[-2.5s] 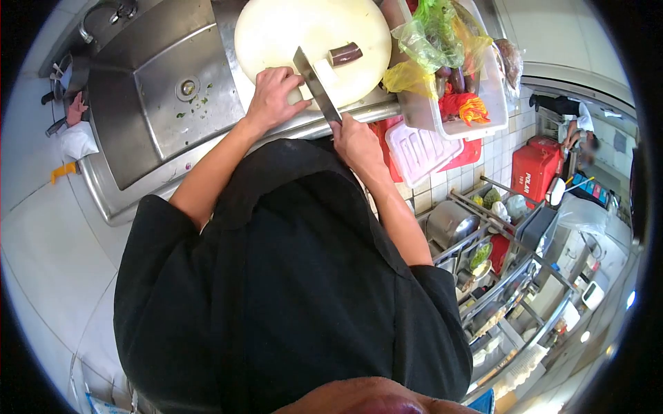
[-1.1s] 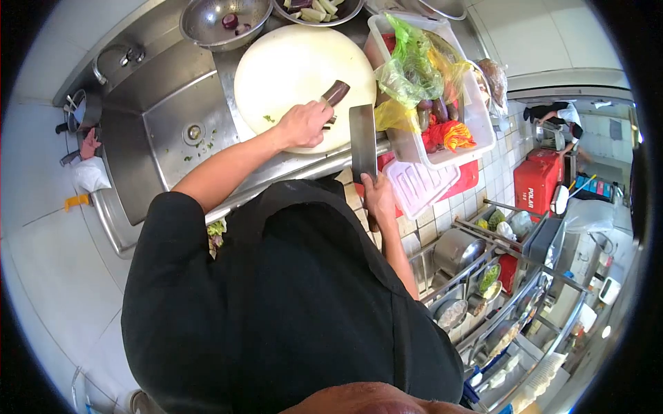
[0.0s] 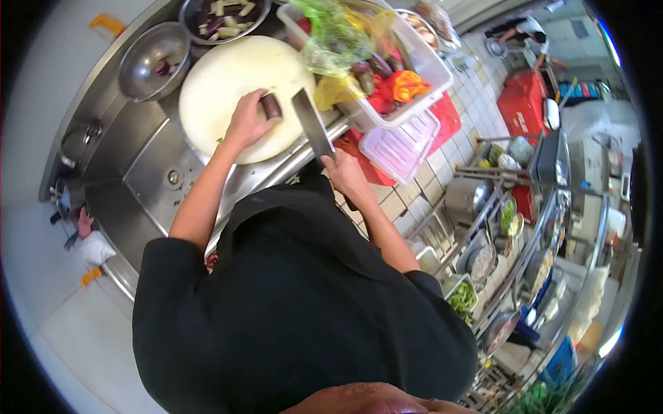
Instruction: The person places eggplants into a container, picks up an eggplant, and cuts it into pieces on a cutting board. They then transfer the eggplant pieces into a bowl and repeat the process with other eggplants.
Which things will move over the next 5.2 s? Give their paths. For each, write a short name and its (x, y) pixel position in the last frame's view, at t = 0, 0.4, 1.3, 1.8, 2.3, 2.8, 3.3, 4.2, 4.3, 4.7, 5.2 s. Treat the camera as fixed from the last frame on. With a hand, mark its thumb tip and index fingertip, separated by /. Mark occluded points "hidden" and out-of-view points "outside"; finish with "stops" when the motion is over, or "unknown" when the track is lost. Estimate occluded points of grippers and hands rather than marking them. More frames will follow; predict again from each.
cleaver with wooden handle: (314, 128) (293, 133) (282, 137) (276, 132) (269, 145) (306, 112) (297, 131) (321, 125) (316, 130) (289, 144) (296, 54)
short eggplant segment: (270, 107) (273, 130) (271, 135) (255, 151) (260, 147) (272, 127) (273, 127) (281, 120) (285, 116) (269, 113) (216, 24)
left hand: (272, 120)/(266, 92) (274, 146)/(267, 125) (272, 146)/(266, 126) (263, 157)/(253, 139) (267, 153)/(256, 136) (277, 129)/(274, 120) (262, 131)/(268, 123) (285, 135)/(270, 112) (292, 130)/(279, 107) (277, 100)/(269, 89) (229, 18)/(218, 6)
right hand: (325, 156)/(331, 157) (310, 161)/(317, 160) (302, 167)/(311, 168) (297, 162)/(307, 161) (294, 169)/(302, 165) (325, 138)/(335, 138) (318, 161)/(328, 161) (331, 147)/(338, 153) (326, 152)/(331, 161) (296, 150)/(302, 156) (301, 85)/(305, 87)

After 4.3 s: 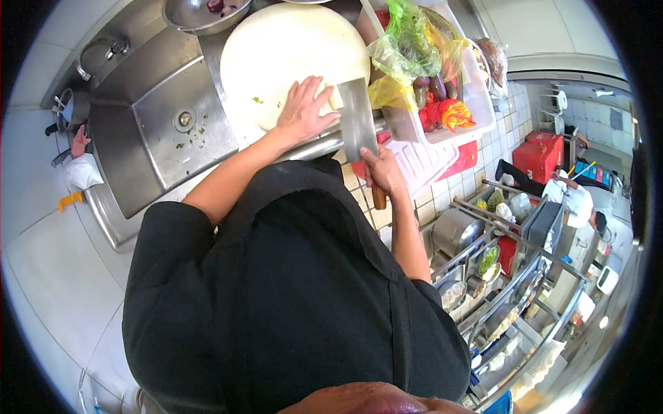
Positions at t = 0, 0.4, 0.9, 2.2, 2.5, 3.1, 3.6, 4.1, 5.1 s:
cleaver with wooden handle: (358, 124) (330, 129) (372, 45) (363, 101) (366, 99) (360, 93) (357, 92) (362, 104) (168, 256)
short eggplant segment: (331, 98) (318, 89) outside hidden hidden hidden hidden hidden hidden
long purple eggplant: hidden hidden hidden (461, 85) (462, 89) (492, 72) (288, 74) (284, 86) (199, 256)
left hand: (335, 115)/(330, 88) (332, 81)/(328, 67) outside (452, 56)/(446, 49) (458, 76)/(463, 70) (478, 64)/(483, 51) (288, 94)/(285, 73) (281, 102)/(290, 86) (181, 254)/(184, 244)
right hand: (361, 149)/(362, 159) (335, 137)/(338, 145) (366, 77)/(367, 79) (373, 136)/(366, 132) (374, 135)/(370, 130) (368, 130)/(368, 125) (366, 129)/(369, 125) (356, 136)/(356, 135) (180, 224)/(167, 229)

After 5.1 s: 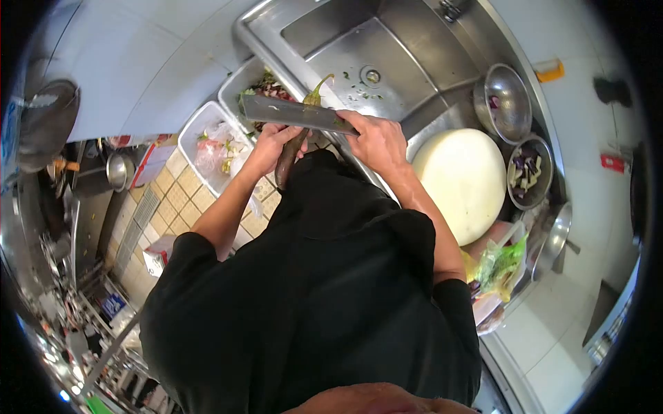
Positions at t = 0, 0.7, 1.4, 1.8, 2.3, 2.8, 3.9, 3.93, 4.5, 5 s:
cleaver with wooden handle: (302, 115) (384, 125) (456, 237) (455, 224) (456, 219) (494, 212) (468, 212) (466, 213) (466, 228) (489, 195)
long purple eggplant: (293, 145) (271, 130) (462, 196) (464, 194) (471, 192) (471, 191) (469, 190) (469, 191) (464, 182) (464, 181)
left hand: (297, 125)/(307, 126) (296, 119)/(289, 102) (479, 203)/(472, 189) (454, 209)/(465, 185) (458, 198)/(467, 197) (451, 200)/(466, 197) (451, 198)/(465, 195) (451, 197)/(465, 195) (456, 183)/(460, 172) (457, 184)/(458, 174)
right hand: (351, 131)/(341, 114) (390, 164)/(394, 163) (435, 245)/(434, 243) (436, 236)/(434, 234) (437, 235)/(443, 234) (480, 226)/(497, 221) (457, 227)/(475, 217) (454, 229)/(473, 219) (448, 249)/(472, 240) (479, 210)/(493, 202)

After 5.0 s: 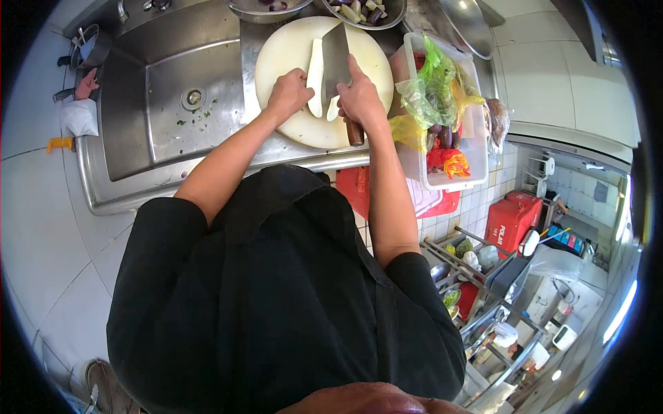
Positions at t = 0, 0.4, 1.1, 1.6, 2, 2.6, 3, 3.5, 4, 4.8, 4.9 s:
cleaver with wooden handle: (337, 64) (334, 63) (330, 111) (364, 117) (355, 70) (349, 98) (347, 144) (374, 156) (368, 131) (349, 133) (350, 135)
long purple eggplant: (316, 78) (316, 78) (318, 79) (324, 79) (324, 78) (322, 78) (326, 80) (338, 85) (321, 108) stops
left hand: (311, 90)/(304, 81) (310, 91)/(302, 80) (311, 91)/(305, 83) (324, 115)/(328, 97) (322, 125)/(330, 114) (324, 122)/(330, 113) (326, 123)/(327, 111) (345, 89)/(333, 59) (324, 123)/(333, 103) (329, 118)/(333, 106) (328, 118)/(333, 106)
right hand: (344, 88)/(352, 61) (341, 84)/(350, 57) (340, 135)/(345, 102) (373, 156)/(382, 119) (362, 97)/(369, 69) (360, 124)/(365, 92) (357, 181)/(364, 145) (371, 194)/(375, 181) (364, 164)/(373, 150) (360, 171)/(352, 172) (360, 172)/(352, 173)

